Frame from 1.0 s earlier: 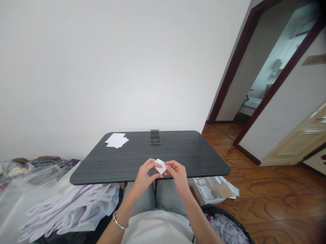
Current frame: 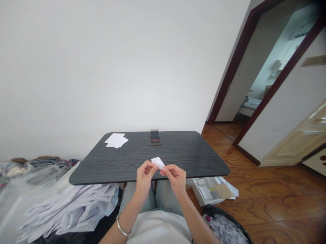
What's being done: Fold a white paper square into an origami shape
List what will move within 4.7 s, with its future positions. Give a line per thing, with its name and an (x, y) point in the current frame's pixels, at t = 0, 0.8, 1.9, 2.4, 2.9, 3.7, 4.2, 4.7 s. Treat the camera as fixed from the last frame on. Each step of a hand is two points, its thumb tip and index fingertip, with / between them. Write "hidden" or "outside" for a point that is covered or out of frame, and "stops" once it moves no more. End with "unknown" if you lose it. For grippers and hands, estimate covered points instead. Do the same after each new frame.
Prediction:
left hand: (158, 166)/(156, 169) (158, 165)/(156, 169) (160, 166)/(157, 170) (157, 164)/(154, 170) (157, 164)/(155, 169) (155, 163)/(151, 165) (158, 166)/(151, 163) (160, 169)/(153, 164)

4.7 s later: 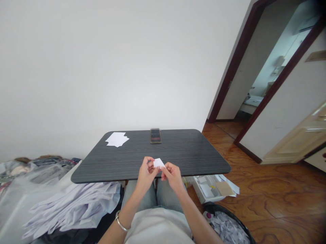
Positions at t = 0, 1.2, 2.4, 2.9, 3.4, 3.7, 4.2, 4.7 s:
left hand: (160, 167)/(154, 162) (160, 169)/(155, 160) (157, 170)/(154, 161) (159, 172)/(156, 161) (158, 173)/(155, 160) (157, 173)/(155, 160) (161, 174)/(158, 160) (157, 170)/(157, 163)
right hand: (161, 166)/(163, 172) (160, 168)/(163, 174) (163, 174)/(160, 178) (160, 172)/(161, 176) (161, 170)/(161, 174) stops

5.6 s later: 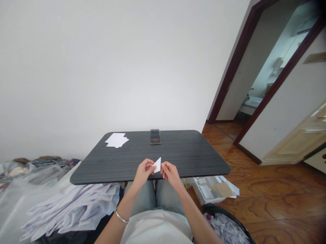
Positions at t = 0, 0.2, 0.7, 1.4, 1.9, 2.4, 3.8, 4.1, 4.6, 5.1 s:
folded white origami paper: (157, 165) (157, 163) (158, 159) (153, 159) (156, 161) (154, 166) (155, 162) (155, 159) stops
left hand: (158, 166)/(154, 165) (157, 163)/(153, 162) (156, 163)/(156, 158) (153, 160)/(153, 156) (155, 162)/(156, 158) (155, 161)/(153, 165) (153, 160)/(152, 159) (158, 164)/(156, 157) (154, 163)/(156, 157) (153, 164)/(154, 152)
right hand: (161, 165)/(161, 171) (159, 164)/(158, 166) (159, 158)/(157, 160) (155, 164)/(155, 155) (158, 159)/(157, 159) (156, 162)/(156, 166) (157, 162)/(159, 163) (158, 160)/(161, 162) (159, 160)/(160, 162) (157, 162)/(159, 164)

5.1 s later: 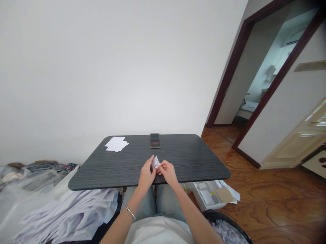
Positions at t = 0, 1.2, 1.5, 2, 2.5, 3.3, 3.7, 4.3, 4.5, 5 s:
left hand: (153, 168)/(154, 156) (149, 165)/(152, 160) (150, 164)/(153, 160) (151, 166)/(155, 164) (151, 166)/(153, 161) (150, 164)/(151, 156) (155, 166)/(154, 158) stops
right hand: (158, 166)/(159, 168) (158, 167)/(159, 169) (157, 166)/(157, 163) (154, 167)/(153, 165) (154, 169)/(153, 164) (161, 164)/(159, 161) (162, 167)/(158, 163) (164, 167)/(159, 163) (164, 167)/(159, 164) (161, 168)/(157, 165)

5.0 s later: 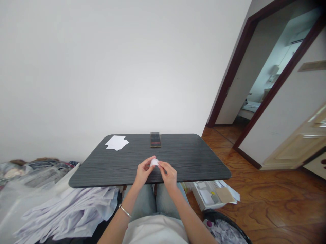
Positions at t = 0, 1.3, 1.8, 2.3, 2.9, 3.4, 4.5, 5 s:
left hand: (155, 165)/(155, 157) (153, 164)/(153, 158) (153, 164)/(153, 157) (155, 165)/(154, 157) (154, 163)/(154, 158) (153, 163)/(154, 159) (151, 168)/(156, 160) (152, 169)/(159, 163)

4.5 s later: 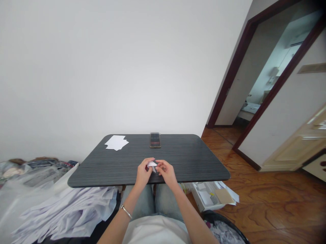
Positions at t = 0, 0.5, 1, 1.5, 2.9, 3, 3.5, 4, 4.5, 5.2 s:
left hand: (150, 168)/(155, 160) (151, 169)/(159, 163) (151, 169)/(157, 163) (151, 167)/(157, 167) (155, 164)/(157, 164) (154, 164)/(155, 166) (153, 163)/(152, 165) (152, 163)/(152, 165) (152, 162)/(153, 164) (150, 161)/(151, 165)
right hand: (157, 168)/(156, 162) (157, 167)/(156, 167) (158, 167)/(155, 168) (157, 165)/(156, 171) (155, 169)/(156, 172) (155, 169)/(156, 172) (157, 166)/(160, 168) (157, 167)/(157, 170) (157, 166)/(157, 170) (157, 169)/(156, 166)

